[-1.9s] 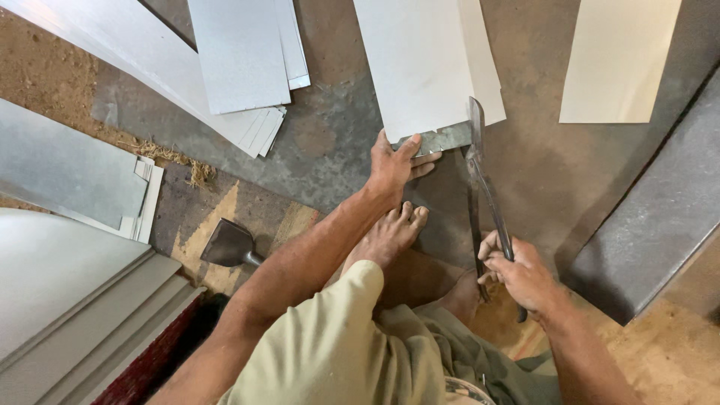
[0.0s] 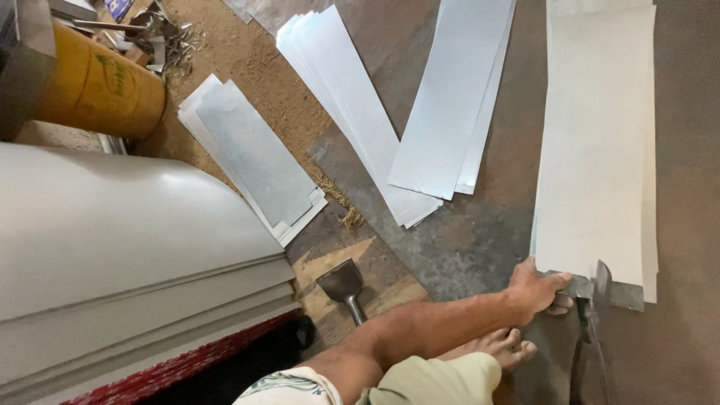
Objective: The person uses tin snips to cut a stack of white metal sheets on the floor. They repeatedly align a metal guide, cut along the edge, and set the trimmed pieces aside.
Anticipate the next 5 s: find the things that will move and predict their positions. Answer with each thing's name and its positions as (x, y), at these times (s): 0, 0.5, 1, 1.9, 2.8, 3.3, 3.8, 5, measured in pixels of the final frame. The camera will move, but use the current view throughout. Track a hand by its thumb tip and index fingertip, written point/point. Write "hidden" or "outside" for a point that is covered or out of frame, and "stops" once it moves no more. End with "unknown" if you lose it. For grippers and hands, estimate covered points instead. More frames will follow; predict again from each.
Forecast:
tin snips: hidden (591, 335) (589, 333) (586, 334) (571, 333) (573, 337) hidden (636, 364)
small gray metal guide strip: (591, 289) (607, 297) (607, 300) (598, 297) (609, 302) (611, 302) (659, 375) (599, 345)
long white metal sheet: (594, 146) (594, 196) (596, 214) (594, 218) (607, 226) (606, 221) (615, 182) (603, 198)
left hand: (569, 275)/(563, 268) (573, 283)/(562, 278) (574, 285)/(563, 281) (559, 280)/(553, 282) (562, 290)/(557, 294) (562, 290)/(557, 293) (606, 359)/(606, 361) (528, 271)/(516, 218)

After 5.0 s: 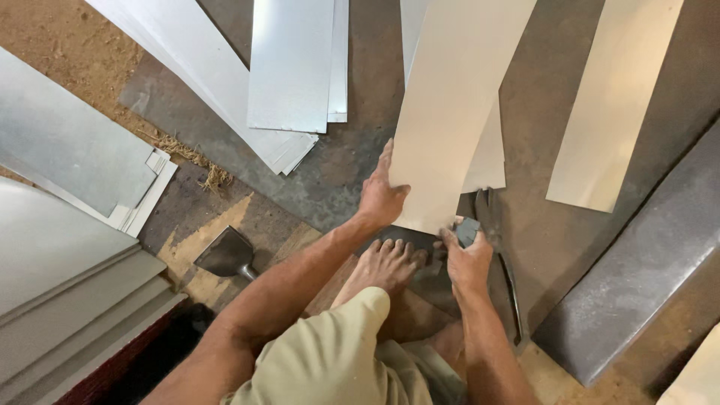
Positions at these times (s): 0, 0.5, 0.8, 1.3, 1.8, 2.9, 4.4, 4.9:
tin snips: (491, 231) (491, 231) (491, 231) (491, 231) (491, 231) (491, 231) (492, 252) (485, 245)
small gray metal guide strip: (466, 231) (447, 235) (443, 233) (446, 235) (446, 239) (412, 218) (420, 178) (432, 158)
long white metal sheet: (456, 101) (453, 125) (446, 132) (440, 146) (442, 158) (444, 154) (423, 120) (423, 96)
left hand: (406, 185)/(388, 136) (394, 193)/(385, 150) (372, 214)/(370, 186) (377, 204)/(375, 184) (379, 207)/(379, 189) (375, 206)/(375, 199) (401, 168)/(397, 156) (412, 153)/(405, 143)
right hand: (443, 228)/(450, 222) (430, 238)/(447, 223) (426, 237)/(443, 220) (430, 234)/(446, 219) (433, 236)/(445, 229) (433, 240)/(446, 220) (486, 318)/(516, 291) (481, 324)/(485, 313)

